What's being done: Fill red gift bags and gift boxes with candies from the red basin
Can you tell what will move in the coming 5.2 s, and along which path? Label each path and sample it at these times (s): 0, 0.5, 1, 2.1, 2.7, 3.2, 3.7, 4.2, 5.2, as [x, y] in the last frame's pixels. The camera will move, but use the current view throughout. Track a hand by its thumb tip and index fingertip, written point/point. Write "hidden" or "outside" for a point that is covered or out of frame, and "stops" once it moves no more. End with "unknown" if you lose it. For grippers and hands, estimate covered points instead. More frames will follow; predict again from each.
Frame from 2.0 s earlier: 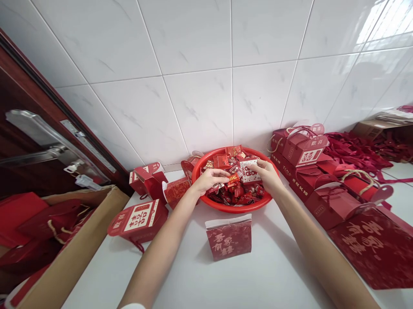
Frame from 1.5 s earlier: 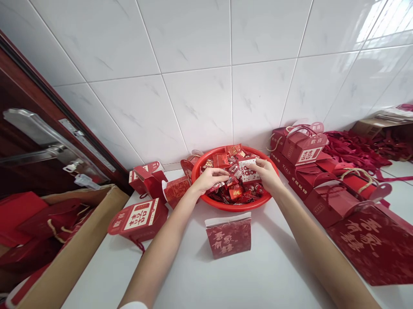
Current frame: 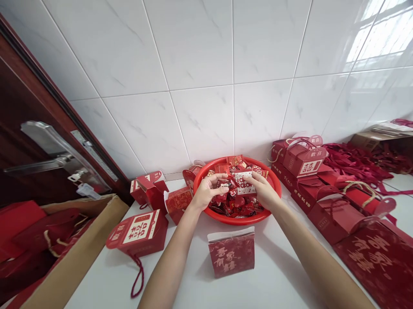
bunch of candies with large white packet: [245, 183] [238, 184] [240, 182] [256, 172] [258, 171] [258, 172] [260, 173] [265, 174] [256, 239]
small red wrapped candy: hidden hidden hidden hidden [229, 193] [229, 184] [231, 190] [232, 244] [228, 215]
left hand: [231, 190]/[228, 177] [234, 183]/[231, 177] [235, 181]/[228, 173] [222, 213]/[232, 207] [230, 194]/[226, 199] [230, 182]/[228, 180] [229, 185]/[232, 183] [228, 236]/[234, 245] [223, 209]/[228, 217]

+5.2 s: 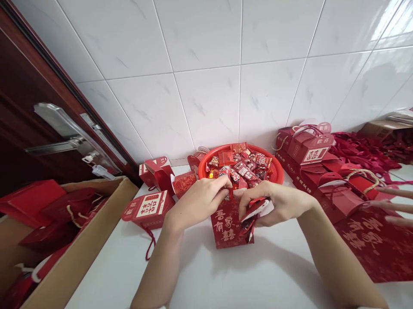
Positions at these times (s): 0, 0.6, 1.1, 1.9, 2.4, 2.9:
dark red patterned gift bag: [231, 223] [226, 219] [228, 217] [237, 222] [238, 226] [242, 222]
bunch of candies with large white packet: [256, 215] [254, 233] [255, 190] [242, 186] [234, 206] hidden
small red wrapped candy: [230, 194] [227, 204] hidden hidden hidden hidden
left hand: [226, 189]/[230, 196] [221, 197]/[226, 208] [219, 209]/[232, 202] [235, 224]/[238, 202] [233, 224]/[241, 202] [237, 226]/[246, 205]
right hand: [256, 227]/[242, 221] [261, 243]/[246, 243] [253, 209]/[243, 190] [240, 189]/[236, 189] [242, 214]/[233, 210] [241, 206]/[237, 203]

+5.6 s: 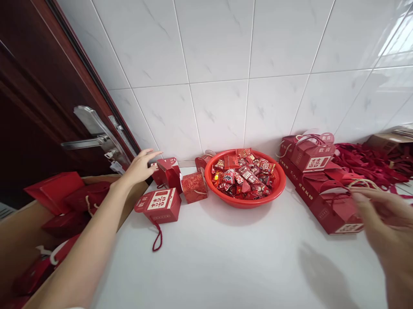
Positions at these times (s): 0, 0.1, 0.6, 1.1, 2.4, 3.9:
plain red gift box with handle slot: [169, 176] [169, 175] [160, 151] [232, 217] [233, 223] [233, 223]
left hand: [156, 165]/[162, 154] [160, 165]/[167, 160] [145, 135]/[144, 135] [229, 191]/[233, 186] [246, 203]/[246, 194] [241, 200]/[248, 202]
right hand: [356, 196]/[356, 190] [317, 195]/[314, 196] [299, 200]/[296, 202] [279, 186]/[279, 190] [256, 165]/[259, 161] [259, 163]/[262, 158]

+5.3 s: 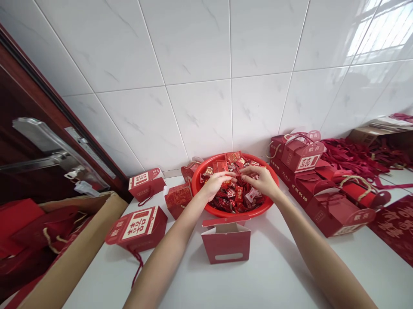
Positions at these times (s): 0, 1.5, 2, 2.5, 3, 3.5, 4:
bunch of small red and white candies: hidden [229, 197] [229, 188] [240, 182] [250, 172] [253, 169] [253, 170]
left hand: [231, 178]/[237, 175] [238, 196]/[232, 204] [235, 177]/[235, 183] [233, 186]/[236, 173] [235, 190]/[242, 180] [236, 212]/[241, 211] [236, 211]/[243, 211]
right hand: [241, 176]/[240, 176] [243, 174]/[242, 177] [235, 178]/[237, 181] [236, 183]/[237, 177] [244, 171]/[245, 168] [246, 169]/[249, 173] [245, 170]/[248, 172]

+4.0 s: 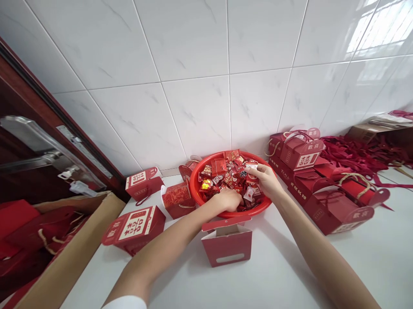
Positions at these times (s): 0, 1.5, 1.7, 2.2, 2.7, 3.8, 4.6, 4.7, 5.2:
bunch of small red and white candies: [252, 168] [251, 169] [251, 168] [250, 169] [249, 169] [246, 177] [246, 178] [246, 177] [245, 180]
red and orange wrapped candy: hidden [236, 199] [234, 190] [229, 184] [231, 183] [232, 176] stops
left hand: [235, 209]/[242, 210] [238, 211]/[236, 206] [240, 202]/[237, 192] [240, 194]/[240, 184] [236, 189]/[239, 179] [237, 184]/[238, 172] [238, 189]/[240, 173] stops
right hand: [244, 168]/[246, 171] [244, 169]/[247, 172] [244, 169]/[244, 170] [242, 170]/[244, 171] [242, 171]/[242, 171] [238, 185]/[244, 184] [237, 182]/[241, 181] [237, 182]/[241, 180] [237, 185]/[240, 180]

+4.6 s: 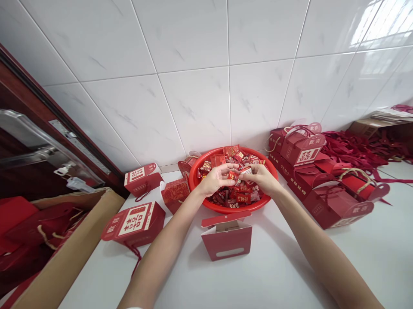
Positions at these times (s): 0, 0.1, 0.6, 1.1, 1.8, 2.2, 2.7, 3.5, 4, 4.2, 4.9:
red candy with cream label: hidden hidden hidden hidden hidden hidden [226, 164] [230, 174] [233, 175] stops
left hand: [238, 185]/[240, 169] [238, 183]/[239, 167] [237, 183]/[240, 166] [235, 180]/[239, 175] [227, 199]/[222, 198] [230, 199]/[226, 195] [230, 171]/[222, 175] [231, 166]/[227, 166] [234, 170]/[231, 167] [230, 169]/[227, 167] [217, 242]/[223, 244]
right hand: [237, 178]/[240, 177] [237, 177]/[240, 175] [237, 181]/[239, 176] [240, 176]/[242, 175] [241, 172]/[245, 171] [241, 172]/[244, 171] [243, 169]/[246, 169] [240, 172]/[243, 173] [240, 170]/[243, 171] stops

